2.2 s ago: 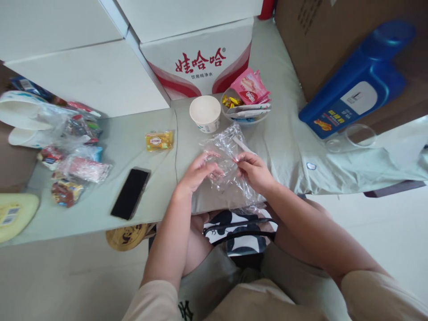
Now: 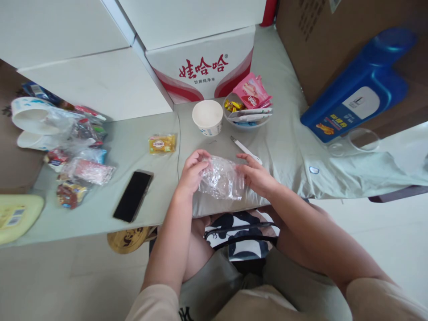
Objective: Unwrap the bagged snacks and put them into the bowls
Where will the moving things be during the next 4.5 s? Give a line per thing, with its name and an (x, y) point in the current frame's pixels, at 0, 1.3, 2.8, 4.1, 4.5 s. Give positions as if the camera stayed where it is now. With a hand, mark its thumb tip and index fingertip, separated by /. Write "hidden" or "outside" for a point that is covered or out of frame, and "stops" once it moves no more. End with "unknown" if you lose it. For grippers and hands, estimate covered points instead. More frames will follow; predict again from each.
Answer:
clear plastic bag: (221, 178) (222, 168) (224, 172) (232, 167) (195, 142)
left hand: (211, 164)/(207, 156) (214, 157)/(211, 158) (210, 160)/(212, 161) (228, 166)/(232, 163) (193, 146)/(185, 148)
right hand: (235, 167)/(236, 157) (229, 171)/(232, 170) (243, 168)/(240, 168) (231, 171)/(234, 161) (226, 163)/(229, 160)

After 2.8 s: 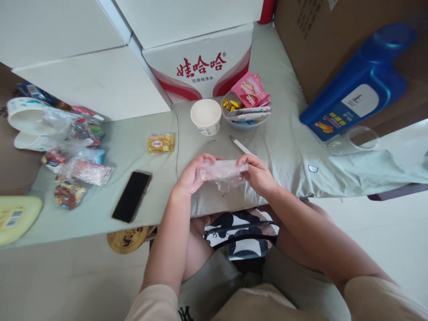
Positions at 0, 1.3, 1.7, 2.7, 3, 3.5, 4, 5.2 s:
clear plastic bag: (223, 172) (230, 166) (193, 142) hidden hidden hidden hidden hidden
clear plastic snack wrap: (160, 144) (160, 144) (160, 144) (160, 144) (160, 144) (200, 155) (220, 162) (207, 156)
yellow snack packet: (160, 144) (160, 144) (160, 144) (160, 144) (160, 144) (199, 160) (217, 162) (203, 155)
white utility knife: (242, 147) (242, 147) (242, 147) (242, 147) (242, 147) (242, 147) (242, 147) (226, 153)
left hand: (208, 160)/(210, 161) (226, 166)/(230, 162) (191, 146)/(183, 148) (213, 113)/(215, 109) (169, 113)/(165, 112) (189, 153)/(201, 150) (222, 177)/(211, 152) (203, 157)/(192, 149)
right hand: (241, 168)/(239, 168) (229, 171)/(232, 161) (224, 162)/(227, 159) (214, 172)/(210, 172) (215, 174)/(211, 174) (218, 169)/(217, 162) (220, 164)/(226, 155) (234, 157)/(238, 162)

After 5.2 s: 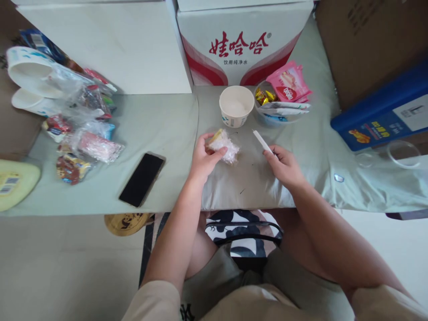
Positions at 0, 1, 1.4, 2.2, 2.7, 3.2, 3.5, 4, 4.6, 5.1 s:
clear plastic snack wrap: (225, 147) (221, 140) (227, 147) (235, 161) (237, 158) (232, 156) (232, 160) (236, 159) stops
yellow snack packet: (221, 145) (218, 140) (224, 147) (236, 164) (239, 161) (233, 157) (232, 160) (235, 159) stops
white utility knife: (265, 145) (250, 153) (263, 147) (254, 153) (254, 150) (257, 147) (256, 143) stops
left hand: (228, 147)/(215, 136) (218, 138)/(209, 129) (223, 144)/(214, 133) (223, 148)/(223, 148) (223, 146)/(222, 148) (214, 144)/(214, 145) (216, 142)/(220, 141) (216, 141)/(219, 148) (231, 161)/(231, 156) (218, 150)/(220, 152)
right hand: (262, 152)/(263, 158) (255, 159)/(247, 154) (267, 154)/(263, 146) (253, 161)/(250, 153) (259, 156)/(254, 155) (264, 156)/(258, 151) (248, 166)/(244, 154) (259, 162)/(254, 159) (252, 163)/(252, 157) (264, 163)/(256, 161)

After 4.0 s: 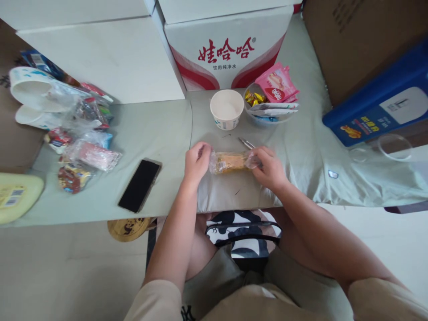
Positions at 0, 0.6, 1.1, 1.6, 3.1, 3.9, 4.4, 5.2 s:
clear plastic snack wrap: (231, 161) (234, 162) (232, 162) (234, 163) (236, 167) (237, 169) (236, 176) (228, 181)
yellow snack packet: (231, 161) (234, 162) (232, 162) (234, 163) (236, 167) (236, 168) (243, 170) (236, 174)
left hand: (209, 145)/(213, 152) (225, 163)/(225, 159) (211, 154)/(214, 156) (220, 157)/(220, 157) (224, 164)/(222, 161) (221, 169)/(215, 169) (219, 170)/(215, 179) (234, 162)/(231, 168)
right hand: (252, 163)/(247, 160) (245, 165)/(245, 159) (257, 164)/(249, 162) (251, 164)/(247, 160) (250, 165)/(248, 157) (264, 166)/(259, 167) (265, 169)/(265, 179) (245, 179)/(237, 163)

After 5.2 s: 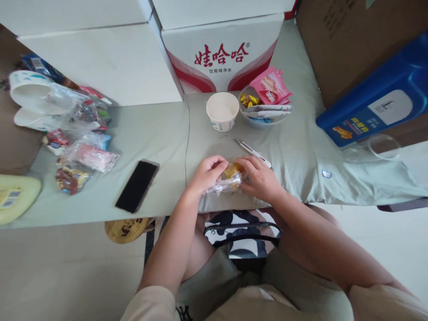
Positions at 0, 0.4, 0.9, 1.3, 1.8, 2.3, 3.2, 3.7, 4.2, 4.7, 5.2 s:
clear plastic snack wrap: (224, 181) (223, 182) (228, 166) (222, 167) (224, 171) (221, 180) (219, 178) (219, 177) (218, 178) (216, 175) (215, 170)
yellow snack packet: (232, 175) (229, 173) (235, 162) (236, 157) (241, 155) (239, 164) (233, 159) (234, 160) (235, 159) (256, 146) (300, 130)
left hand: (229, 162)/(227, 168) (228, 172)/(223, 158) (217, 169)/(221, 163) (216, 185)/(216, 191) (214, 175)/(212, 179) (207, 156)/(206, 165) (205, 148)/(206, 155) (206, 148)/(205, 156) (205, 148)/(205, 156) (193, 149)/(193, 156) (185, 144)/(184, 151)
right hand: (241, 179)/(233, 163) (242, 176)/(229, 163) (242, 167)/(236, 154) (245, 165)/(238, 151) (246, 165)/(241, 149) (243, 168)/(236, 155) (242, 162)/(234, 152) (243, 165)/(233, 153) (241, 166)/(233, 151) (259, 151)/(253, 138) (304, 130)/(290, 128)

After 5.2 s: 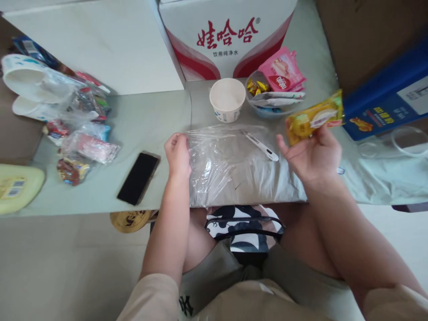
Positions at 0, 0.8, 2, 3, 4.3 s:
clear plastic snack wrap: (217, 163) (222, 162) (221, 157) (222, 146) (211, 169)
yellow snack packet: (314, 119) (306, 77) (265, 89) hidden outside
clear bowl of snack packets: (275, 94) (275, 94) (275, 94) hidden (266, 9)
left hand: (185, 135)/(185, 143) (193, 139)/(192, 146) (198, 137)/(196, 144) (208, 134)/(208, 141) (185, 139)/(181, 148)
right hand: (318, 120)/(301, 118) (302, 97)/(310, 66) unknown

